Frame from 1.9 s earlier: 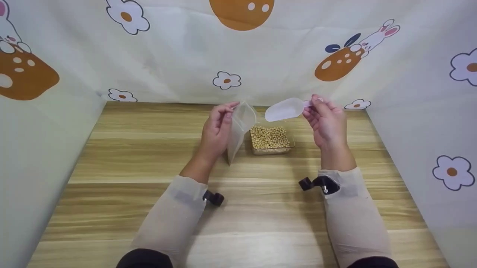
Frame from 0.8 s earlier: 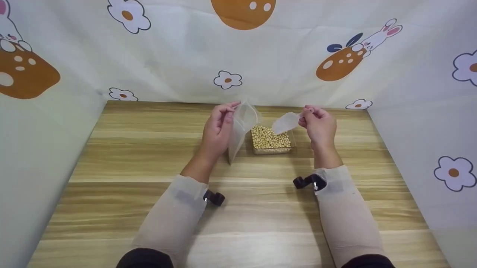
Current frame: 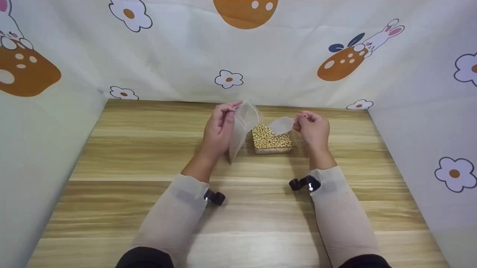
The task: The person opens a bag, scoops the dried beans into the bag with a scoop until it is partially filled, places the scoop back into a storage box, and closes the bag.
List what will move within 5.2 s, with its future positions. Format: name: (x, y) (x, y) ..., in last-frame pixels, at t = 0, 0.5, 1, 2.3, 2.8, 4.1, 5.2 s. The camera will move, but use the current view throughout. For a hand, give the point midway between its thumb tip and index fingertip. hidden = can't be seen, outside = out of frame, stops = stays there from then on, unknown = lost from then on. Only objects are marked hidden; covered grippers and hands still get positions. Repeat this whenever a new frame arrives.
translucent white plastic scoop: (282, 125) (280, 127) (280, 128) (284, 118) (286, 104) (277, 103) (291, 125)
right hand: (295, 117) (292, 122) (294, 123) (304, 114) (307, 99) (301, 90) (309, 115)

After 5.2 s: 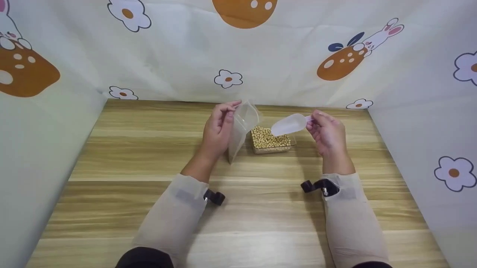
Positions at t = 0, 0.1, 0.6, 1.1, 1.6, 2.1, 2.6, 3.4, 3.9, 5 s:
translucent white plastic scoop: (291, 124) (290, 126) (287, 132) (281, 133) (279, 134) (279, 135) (279, 133) (283, 122) (286, 107) (271, 105)
right hand: (308, 115) (307, 116) (303, 121) (294, 124) (292, 127) (292, 128) (293, 128) (303, 118) (310, 103) (295, 92)

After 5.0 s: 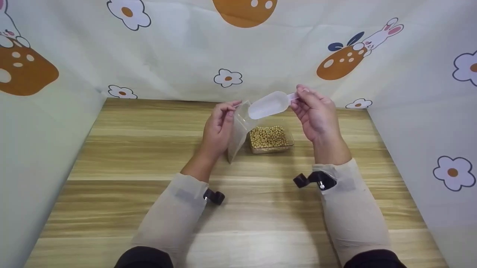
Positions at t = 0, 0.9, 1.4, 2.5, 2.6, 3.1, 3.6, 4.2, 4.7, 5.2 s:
translucent white plastic scoop: (271, 104) (286, 115) (282, 123) (276, 127) (276, 127) (275, 127) (278, 124) (285, 110) (281, 101) (268, 103)
right hand: (295, 91) (304, 104) (295, 110) (288, 122) (288, 122) (290, 122) (294, 120) (304, 104) (304, 94) (292, 89)

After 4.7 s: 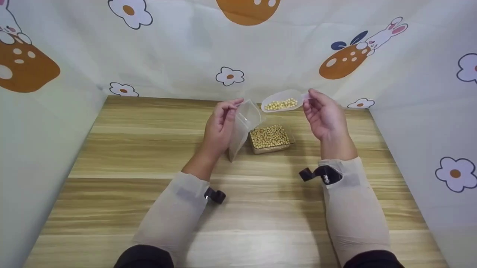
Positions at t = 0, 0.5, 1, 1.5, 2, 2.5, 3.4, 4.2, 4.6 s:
translucent white plastic scoop: (283, 100) (270, 102) (272, 102) (285, 108) (290, 120) (289, 129) (282, 134) (278, 136) (278, 134)
right hand: (306, 93) (295, 88) (296, 87) (309, 93) (311, 106) (304, 113) (295, 122) (291, 128) (291, 128)

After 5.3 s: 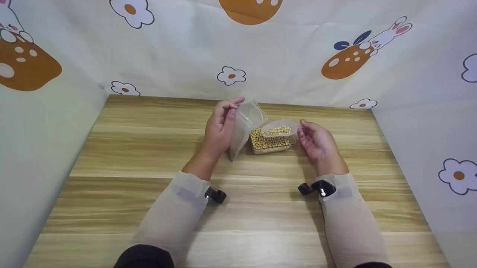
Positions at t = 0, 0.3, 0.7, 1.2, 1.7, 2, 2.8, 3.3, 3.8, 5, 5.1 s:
translucent white plastic scoop: (281, 129) (283, 125) (290, 117) (288, 103) (273, 102) (272, 102) (292, 102) (286, 118) (280, 124) (277, 131) (277, 131)
right hand: (297, 123) (301, 120) (308, 113) (310, 96) (296, 86) (293, 86) (312, 87) (302, 103) (292, 110) (286, 122) (287, 123)

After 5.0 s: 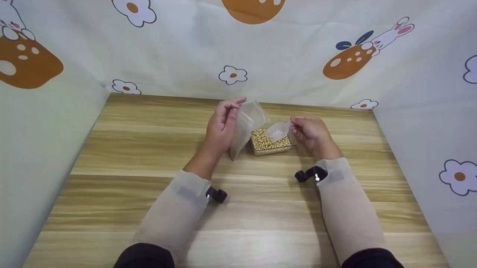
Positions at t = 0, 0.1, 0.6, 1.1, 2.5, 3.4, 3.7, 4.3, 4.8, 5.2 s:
translucent white plastic scoop: (278, 131) (278, 131) (278, 131) (281, 125) (279, 101) (280, 100) (293, 98) (285, 117) (280, 126) (277, 127)
right hand: (287, 122) (288, 123) (290, 123) (295, 118) (302, 88) (304, 85) (317, 87) (303, 105) (292, 112) (289, 114)

